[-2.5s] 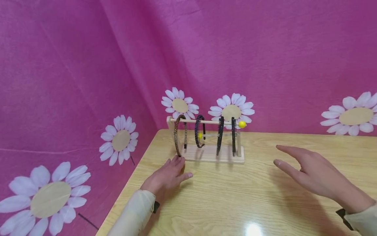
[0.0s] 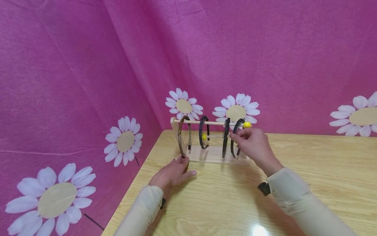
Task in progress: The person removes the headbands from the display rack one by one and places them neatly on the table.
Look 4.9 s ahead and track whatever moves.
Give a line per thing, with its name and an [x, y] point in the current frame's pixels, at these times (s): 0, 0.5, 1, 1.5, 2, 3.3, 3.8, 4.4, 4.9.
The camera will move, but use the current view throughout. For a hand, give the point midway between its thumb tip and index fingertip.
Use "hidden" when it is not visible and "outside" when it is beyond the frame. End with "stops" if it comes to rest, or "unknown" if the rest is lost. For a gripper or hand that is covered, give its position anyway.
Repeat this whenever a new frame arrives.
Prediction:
black toothed headband: [237, 137] [240, 133] [236, 133] [239, 132] [239, 126] [243, 113] [244, 109] [246, 103] [251, 99]
right hand: [233, 137] [241, 135] [243, 133] [244, 132] [246, 127] [249, 114] [251, 111] [255, 106] [261, 104]

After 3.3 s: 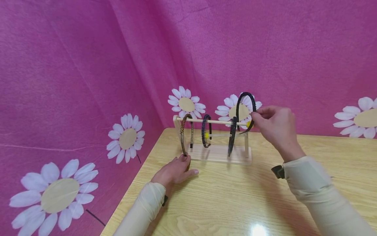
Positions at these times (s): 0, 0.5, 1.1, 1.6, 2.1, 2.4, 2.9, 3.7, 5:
black toothed headband: [246, 113] [247, 109] [250, 103] [255, 99] [246, 114] [238, 129] [229, 148] [222, 172] [219, 184]
right hand: [253, 114] [255, 110] [259, 105] [265, 103] [263, 115] [256, 126] [247, 142] [238, 161] [232, 172]

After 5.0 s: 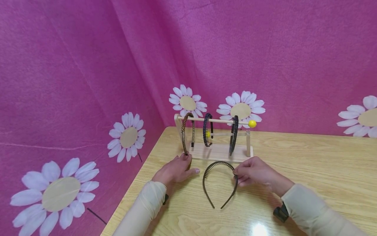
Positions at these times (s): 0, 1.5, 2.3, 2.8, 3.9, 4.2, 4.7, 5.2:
right hand: [233, 171] [238, 175] [239, 174] [237, 166] [229, 144] [233, 144] [236, 141] [240, 137]

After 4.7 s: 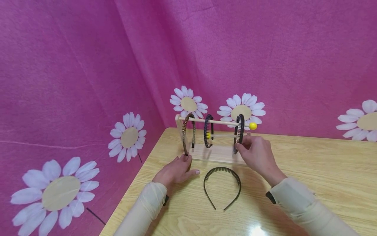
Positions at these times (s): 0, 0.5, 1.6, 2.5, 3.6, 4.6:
black wavy toothed headband: [239, 134] [236, 129] [242, 116] [247, 107] [255, 124] [265, 155]
right hand: [237, 143] [240, 139] [244, 129] [249, 121] [263, 136] [279, 165]

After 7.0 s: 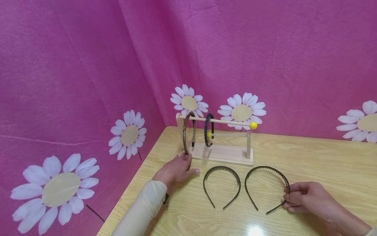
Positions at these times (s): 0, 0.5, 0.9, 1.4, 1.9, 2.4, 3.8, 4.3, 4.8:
right hand: [283, 193] [285, 189] [285, 190] [286, 189] [280, 185] [258, 178] [219, 147] [212, 143] [208, 141]

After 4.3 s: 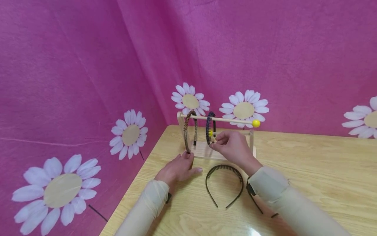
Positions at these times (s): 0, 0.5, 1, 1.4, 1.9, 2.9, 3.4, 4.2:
dark beaded headband: [211, 128] [211, 128] [211, 128] [211, 128] [212, 128] [212, 124] [213, 119] [218, 109]
right hand: [214, 142] [210, 140] [208, 139] [207, 139] [209, 138] [215, 131] [218, 124] [225, 116]

